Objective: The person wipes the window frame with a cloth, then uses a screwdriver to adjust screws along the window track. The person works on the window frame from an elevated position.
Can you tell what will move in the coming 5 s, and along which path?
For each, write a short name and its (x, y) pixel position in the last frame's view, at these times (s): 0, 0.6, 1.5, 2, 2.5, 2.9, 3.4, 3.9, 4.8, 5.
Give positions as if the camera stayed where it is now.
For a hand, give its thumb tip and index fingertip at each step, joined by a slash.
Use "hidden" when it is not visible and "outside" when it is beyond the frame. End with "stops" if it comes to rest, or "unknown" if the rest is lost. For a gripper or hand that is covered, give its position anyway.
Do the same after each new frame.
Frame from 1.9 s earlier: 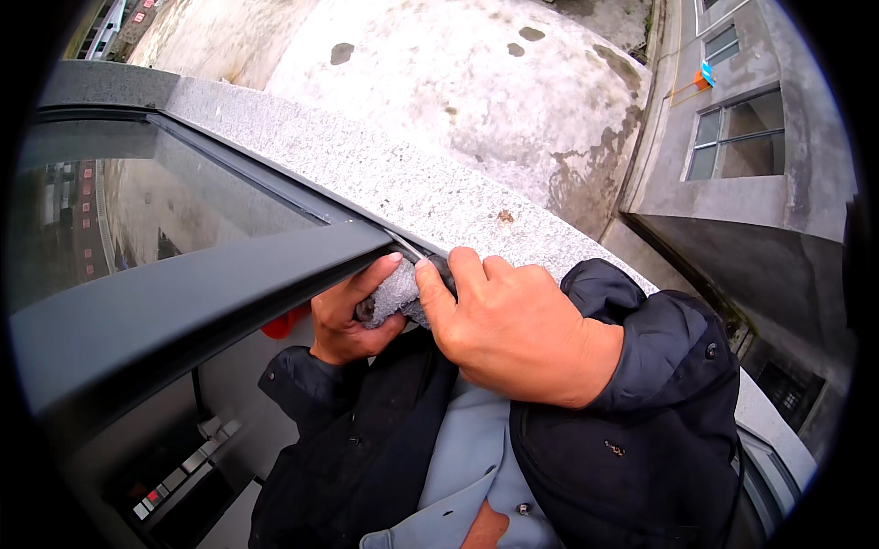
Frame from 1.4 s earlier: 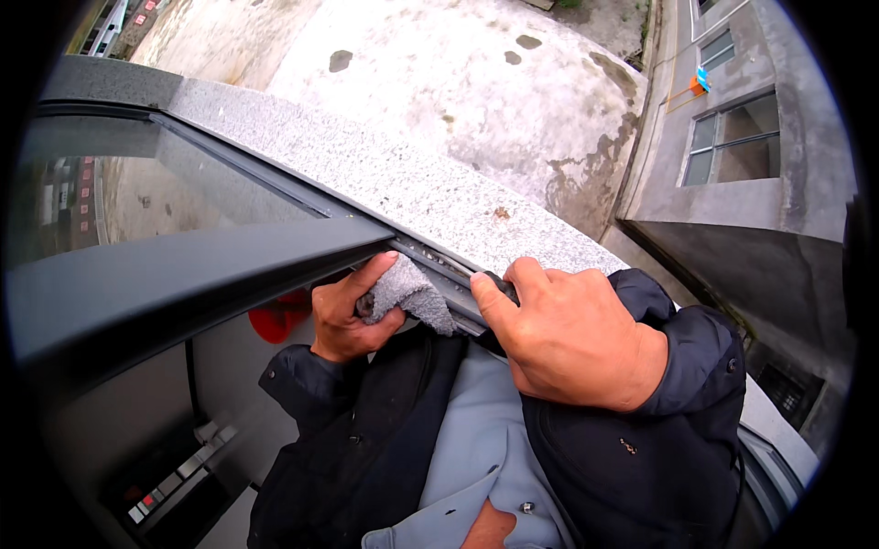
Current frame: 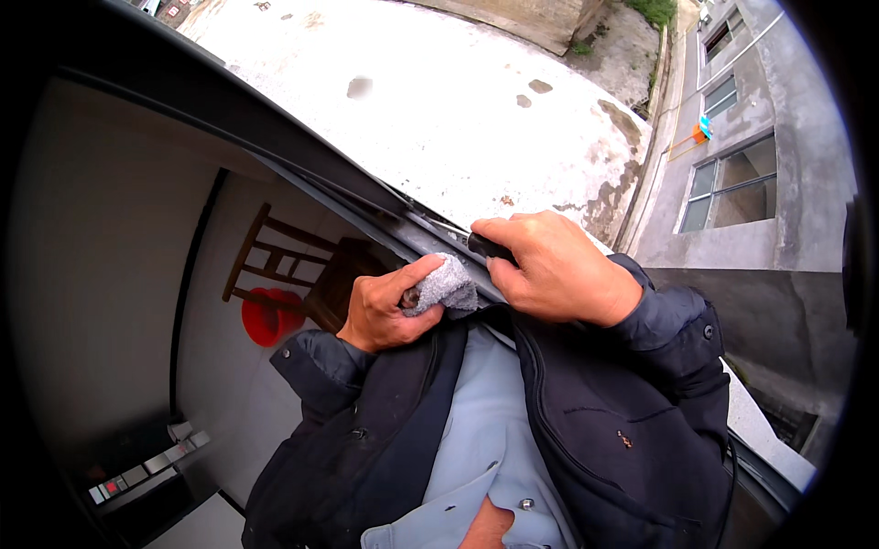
gray cloth: (442, 285) (442, 282) (433, 282) (414, 284) (299, 256) (317, 282) (326, 299) (339, 302) hidden hidden
black and yellow flathead screwdriver: (470, 240) (462, 233) (472, 235) (490, 246) (514, 252) (528, 242) (545, 288) (557, 298) (560, 305) (546, 297)
small wooden-handled tool: (409, 298) (408, 293) (390, 283) (363, 279) (249, 264) (275, 283) (294, 295) (286, 296) (446, 274) (457, 277)
left hand: (437, 304)/(441, 257) (434, 300)/(438, 254) (416, 296)/(428, 251) (389, 292)/(404, 249) (282, 263)/(276, 227) (297, 275)/(285, 259) (310, 292)/(300, 280) (297, 293)/(290, 290) (447, 272)/(455, 241) (465, 276)/(461, 253)
right hand: (505, 259)/(494, 242) (492, 246)/(488, 238) (501, 248)/(504, 249) (518, 263)/(514, 254) (541, 268)/(529, 241) (556, 261)/(546, 234) (564, 313)/(562, 281) (574, 325)/(575, 294) (575, 328)/(572, 301) (561, 319)/(557, 292)

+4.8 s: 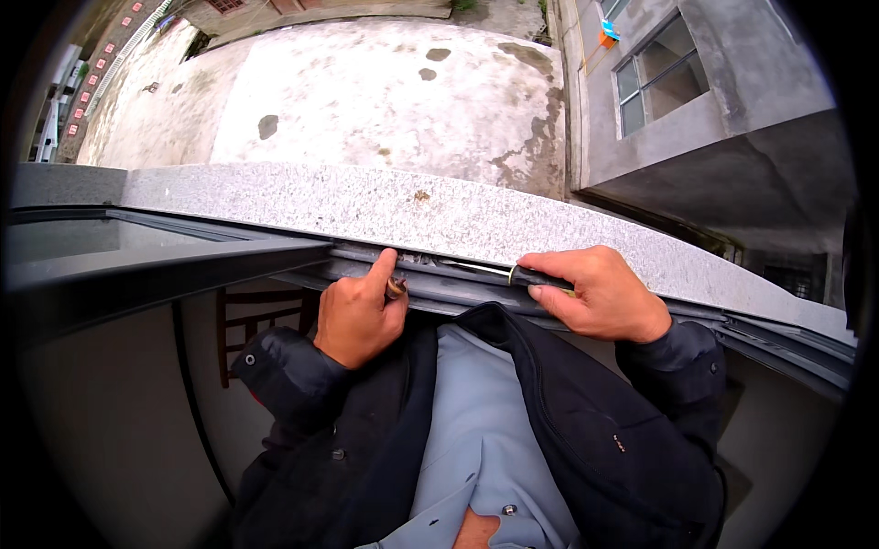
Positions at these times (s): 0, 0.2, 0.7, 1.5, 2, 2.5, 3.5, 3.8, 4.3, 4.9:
black and yellow flathead screwdriver: (515, 276) (498, 273) (489, 271) (488, 274) (488, 283) (496, 263) (501, 274) (478, 272) (472, 272) (491, 228)
small wooden-handled tool: (396, 288) (407, 286) (405, 286) (402, 290) (403, 295) (402, 277) (390, 289) (393, 287) (393, 288) (389, 267)
left hand: (396, 285)/(391, 253) (414, 283)/(401, 262) (419, 279)/(405, 263) (416, 281)/(403, 257) (415, 282)/(406, 255) (411, 264)/(394, 216) (397, 284)/(388, 257) (406, 283)/(394, 259) (406, 283)/(393, 256) (404, 252)/(382, 203)
right hand: (539, 292)/(525, 267) (522, 289)/(507, 264) (512, 288)/(500, 264) (513, 294)/(502, 267) (514, 302)/(499, 274) (522, 277)/(508, 249) (527, 288)/(513, 271) (503, 285)/(490, 269) (495, 285)/(481, 265) (515, 250)/(499, 233)

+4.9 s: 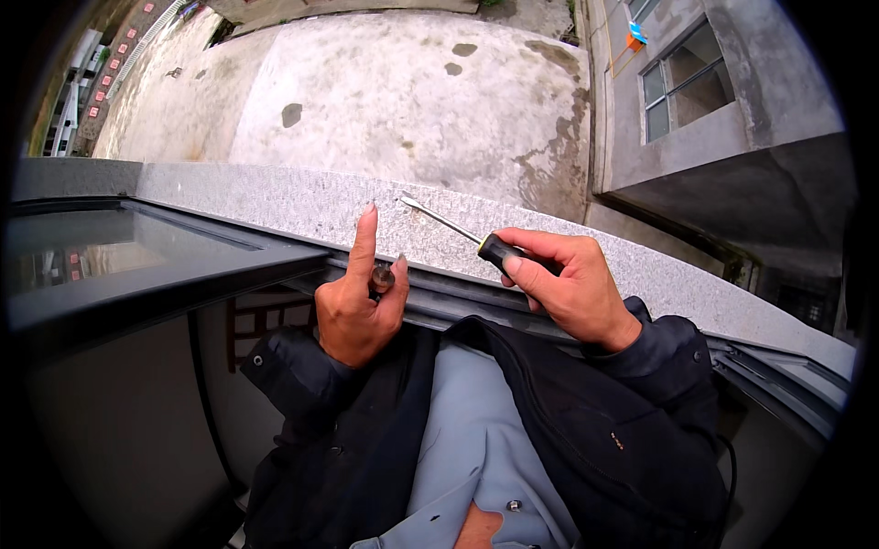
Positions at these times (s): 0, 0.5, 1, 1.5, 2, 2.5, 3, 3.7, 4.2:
black and yellow flathead screwdriver: (488, 246) (497, 297) (482, 295) (465, 288) (471, 290) (483, 274) (497, 275) (494, 295) (487, 290)
small wooden-handled tool: (382, 279) (370, 297) (389, 297) (394, 297) (409, 298) (409, 289) (387, 287) (385, 294) (386, 299)
left hand: (399, 264)/(377, 215) (389, 288)/(377, 266) (404, 292)/(389, 265) (408, 291)/(394, 268) (416, 295)/(400, 264) (418, 280)/(394, 229) (400, 280)/(387, 262) (396, 288)/(385, 266) (395, 292)/(384, 266)
right hand: (509, 271)/(496, 250) (526, 317)/(512, 290) (502, 317)/(499, 293) (484, 308)/(479, 284) (491, 311)/(484, 283) (506, 292)/(495, 265) (520, 296)/(507, 262) (520, 314)/(507, 286) (510, 311)/(510, 292)

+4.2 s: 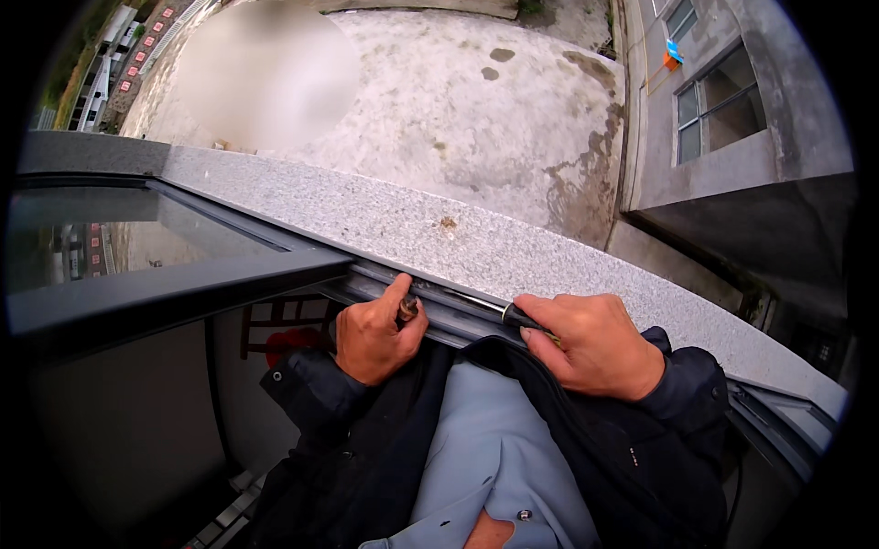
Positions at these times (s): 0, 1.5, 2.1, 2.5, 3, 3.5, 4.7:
black and yellow flathead screwdriver: (508, 313) (482, 311) (512, 295) (506, 312) (477, 307) (470, 306) (501, 315)
small wooden-handled tool: (407, 309) (401, 317) (372, 296) (393, 303) (398, 306) (395, 306) (374, 305)
left hand: (416, 303)/(408, 276) (417, 309)/(406, 276) (391, 288)/(386, 274) (402, 300)/(397, 274) (407, 304)/(404, 276) (409, 304)/(402, 275) (393, 299)/(385, 277)
right hand: (529, 336)/(531, 316) (504, 334)/(498, 305) (537, 319)/(526, 287) (531, 335)/(528, 315) (497, 326)/(501, 312) (490, 326)/(489, 310) (527, 336)/(517, 306)

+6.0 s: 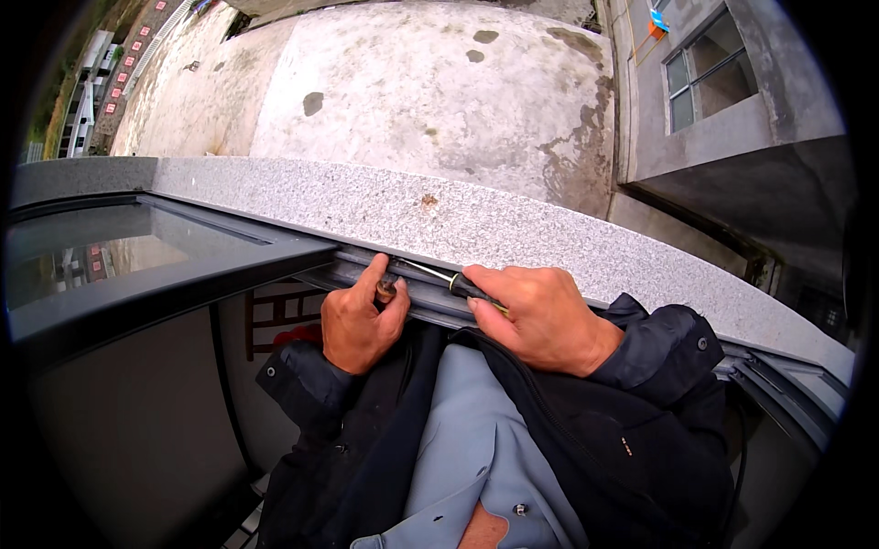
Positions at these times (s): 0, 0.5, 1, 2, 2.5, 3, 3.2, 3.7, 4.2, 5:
black and yellow flathead screwdriver: (456, 283) (456, 289) (493, 243) (463, 285) (446, 280) (454, 278) (474, 239) (477, 292) (458, 283) (448, 285)
small wooden-handled tool: (386, 290) (381, 298) (354, 269) (379, 287) (378, 287) (368, 290) (362, 271) (365, 282) (377, 283) (378, 293)
left hand: (402, 286)/(385, 257) (398, 290)/(384, 259) (375, 258)/(361, 223) (391, 283)/(380, 256) (392, 282)/(381, 255) (384, 282)/(376, 246) (382, 261)/(362, 210) (380, 276)/(369, 254) (392, 278)/(381, 259) (392, 286)/(378, 255)
right hand: (478, 305)/(478, 283) (478, 311)/(473, 282) (515, 265)/(508, 236) (485, 306)/(490, 289) (467, 299)/(474, 284) (479, 301)/(470, 271) (496, 266)/(490, 232) (503, 314)/(495, 283) (478, 307)/(479, 282) (470, 307)/(465, 279)

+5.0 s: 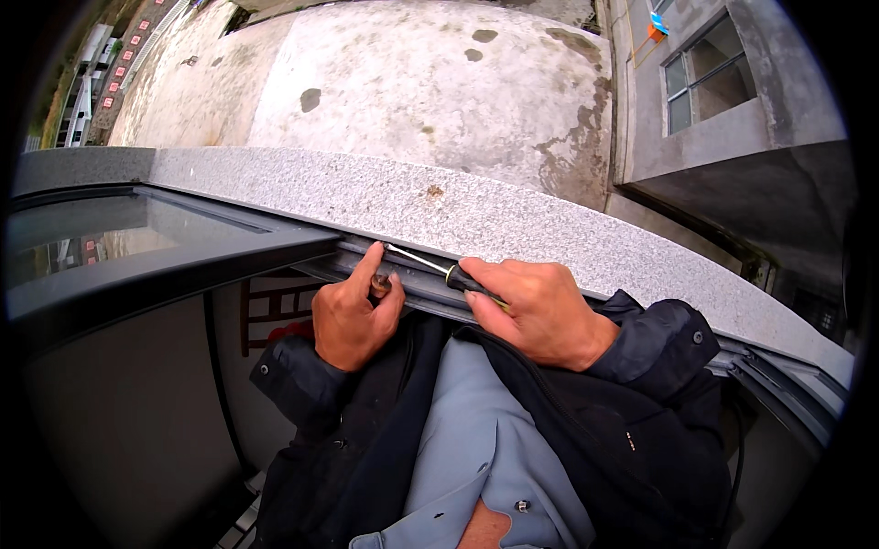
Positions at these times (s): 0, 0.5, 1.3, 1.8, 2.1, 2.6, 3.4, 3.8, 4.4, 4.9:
black and yellow flathead screwdriver: (453, 276) (489, 214) (477, 276) (452, 271) (446, 271) (469, 244) (413, 258) (379, 244) (384, 250) (349, 244)
small wooden-handled tool: (380, 285) (377, 241) (379, 275) (381, 276) (381, 275) (383, 268) (399, 303) (399, 301) (398, 305) (394, 309)
left hand: (395, 278)/(381, 247) (396, 234)/(374, 180) (391, 273)/(380, 246) (393, 272)/(385, 257) (395, 272)/(385, 250) (402, 262)/(388, 220) (421, 297)/(416, 262) (419, 298)/(414, 273) (421, 296)/(413, 277) (417, 302)/(410, 288)
right hand: (475, 299)/(471, 270) (510, 242)/(506, 212) (501, 299)/(504, 282) (472, 290)/(482, 277) (468, 290)/(473, 277) (493, 266)/(485, 234) (439, 280)/(438, 259) (409, 276)/(410, 254) (426, 284)/(411, 259) (397, 282)/(366, 261)

